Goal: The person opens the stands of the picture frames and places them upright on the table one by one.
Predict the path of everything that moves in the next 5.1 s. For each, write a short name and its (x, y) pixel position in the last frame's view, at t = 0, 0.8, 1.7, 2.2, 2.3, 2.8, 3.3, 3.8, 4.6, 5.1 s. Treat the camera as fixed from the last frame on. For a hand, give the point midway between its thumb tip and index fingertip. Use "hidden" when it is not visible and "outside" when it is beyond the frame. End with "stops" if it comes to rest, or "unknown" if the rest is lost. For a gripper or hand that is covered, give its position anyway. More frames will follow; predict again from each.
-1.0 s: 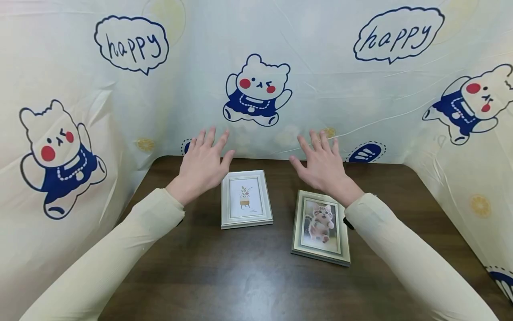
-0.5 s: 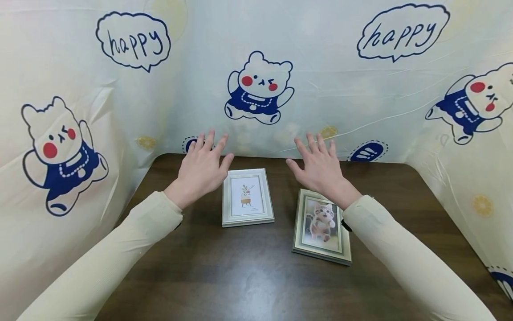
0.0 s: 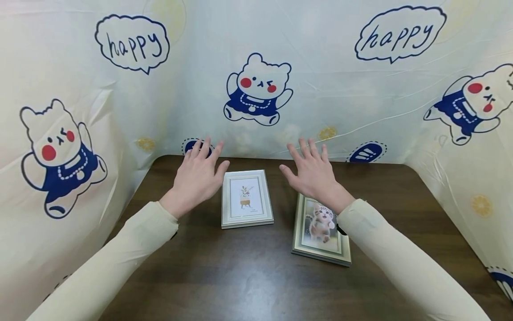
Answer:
left hand: (216, 152) (213, 162) (212, 171) (212, 175) (212, 176) (212, 181) (212, 188) (213, 196) (215, 204) (215, 210)

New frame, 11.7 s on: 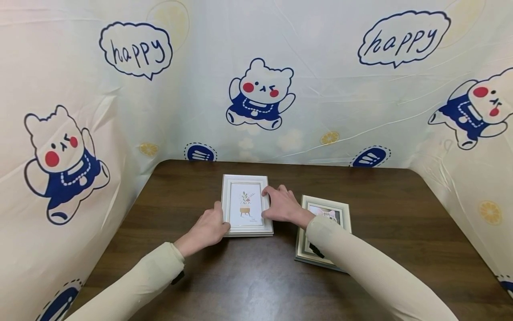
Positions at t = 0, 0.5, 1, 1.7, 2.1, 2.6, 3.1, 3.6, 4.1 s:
white picture frame with potted plant print: (246, 204) (246, 202) (246, 199) (245, 198) (244, 196) (244, 195) (245, 194) stops
left hand: (215, 217) (216, 217) (216, 215) (215, 214) (214, 213) (214, 211) (214, 209) (217, 206) (220, 200)

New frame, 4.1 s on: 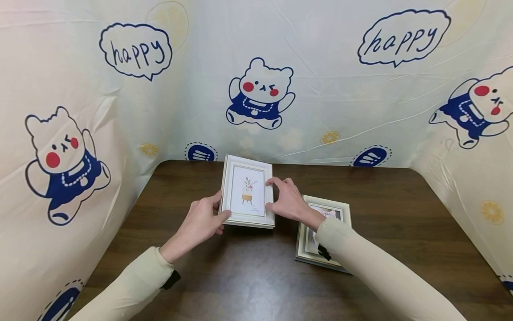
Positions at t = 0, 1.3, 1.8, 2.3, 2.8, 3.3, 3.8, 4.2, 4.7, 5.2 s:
right hand: (259, 195) (260, 193) (260, 194) (259, 194) (258, 194) (258, 194) (261, 190) (264, 178) (250, 171) (241, 168)

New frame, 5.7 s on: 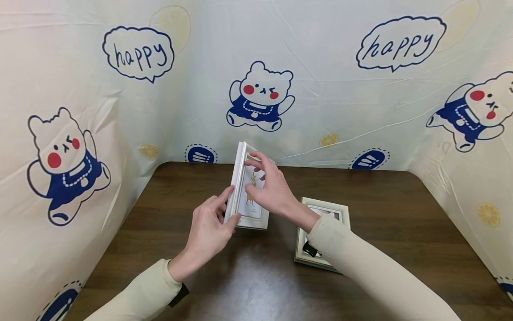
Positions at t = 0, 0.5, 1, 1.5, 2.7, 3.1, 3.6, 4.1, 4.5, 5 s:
left hand: (229, 201) (230, 200) (233, 200) (235, 200) (240, 203) (242, 203) (245, 205) (251, 205) (254, 207) (257, 208)
right hand: (241, 168) (241, 166) (243, 162) (247, 158) (247, 152) (248, 150) (248, 151) (249, 151) stops

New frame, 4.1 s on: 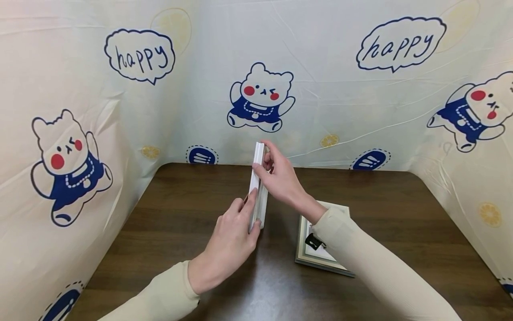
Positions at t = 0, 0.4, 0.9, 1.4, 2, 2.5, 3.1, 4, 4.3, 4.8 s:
left hand: (251, 206) (254, 207) (257, 209) (259, 209) (260, 212) (259, 212) (259, 213) (259, 214) (247, 199) (239, 194)

